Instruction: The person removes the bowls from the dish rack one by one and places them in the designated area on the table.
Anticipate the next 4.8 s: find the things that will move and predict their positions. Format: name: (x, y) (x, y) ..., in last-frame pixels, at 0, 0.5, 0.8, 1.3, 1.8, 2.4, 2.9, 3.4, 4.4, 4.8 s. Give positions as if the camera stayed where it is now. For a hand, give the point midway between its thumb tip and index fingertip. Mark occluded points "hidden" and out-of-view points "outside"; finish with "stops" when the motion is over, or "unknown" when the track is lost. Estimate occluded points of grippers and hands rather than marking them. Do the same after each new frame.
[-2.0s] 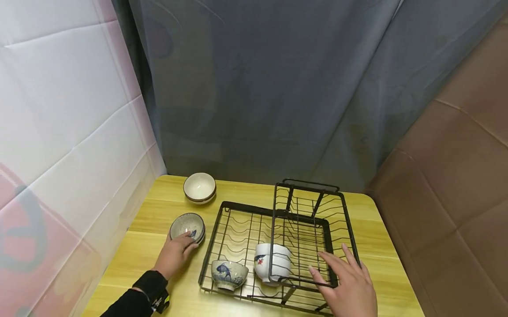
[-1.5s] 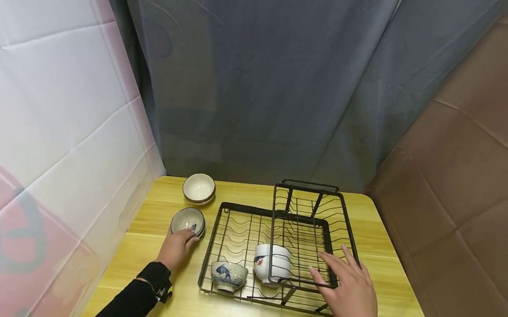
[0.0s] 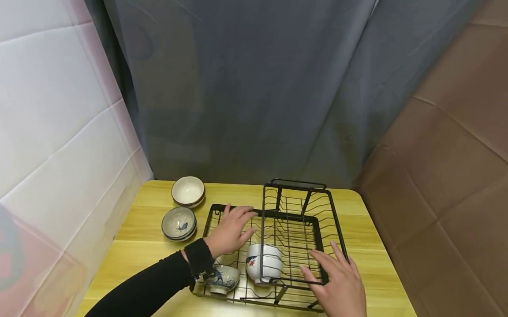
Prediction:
white bowl with rooster pattern: (264, 253) (264, 253) (271, 253) (270, 256) (268, 251) (237, 234) (196, 235) (164, 260) (168, 268) (169, 270)
left hand: (261, 221) (281, 245) (278, 254) (273, 256) (270, 246) (238, 223) (200, 244) (177, 278) (183, 283) (184, 287)

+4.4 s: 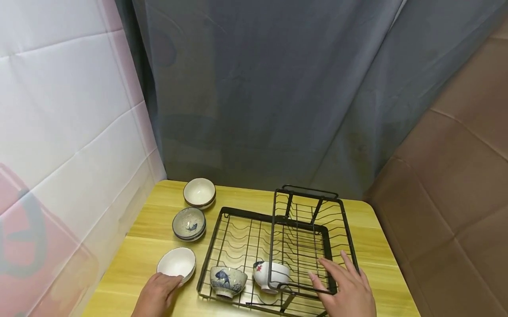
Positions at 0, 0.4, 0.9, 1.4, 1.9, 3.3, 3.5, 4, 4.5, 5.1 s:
white bowl with rooster pattern: (271, 276) (271, 276) (271, 276) (271, 276) (271, 276) (278, 280) (276, 273) (273, 267) (262, 259) (236, 248)
left hand: (189, 283) (190, 286) (199, 272) (269, 251) (294, 264) (287, 282) (289, 271) (286, 268) (272, 262) (246, 263)

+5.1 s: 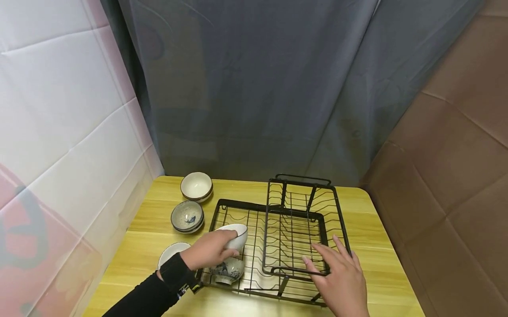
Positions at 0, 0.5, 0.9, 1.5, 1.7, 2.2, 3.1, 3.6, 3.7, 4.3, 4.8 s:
white bowl with rooster pattern: (232, 238) (196, 243) (176, 252) stops
left hand: (242, 251) (213, 255) (197, 260) (199, 266) (200, 266) (199, 267) (200, 265) (214, 248) (217, 247) (245, 258) (246, 266)

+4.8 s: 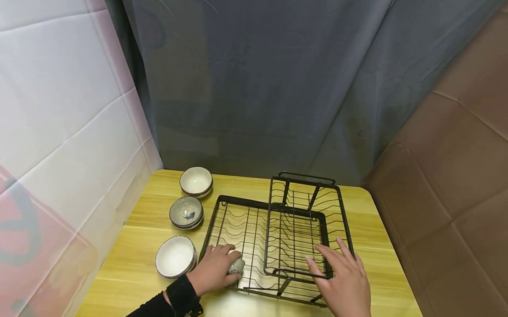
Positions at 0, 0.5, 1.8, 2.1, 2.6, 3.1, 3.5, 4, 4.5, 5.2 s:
gray bowl with blue fish pattern: (231, 267) (230, 267) (230, 267) (230, 257) (222, 242) (209, 221) (195, 213) (185, 210) stops
left hand: (246, 266) (241, 270) (240, 263) (239, 255) (230, 239) (213, 231) (205, 222) (198, 217) (197, 217) (199, 223)

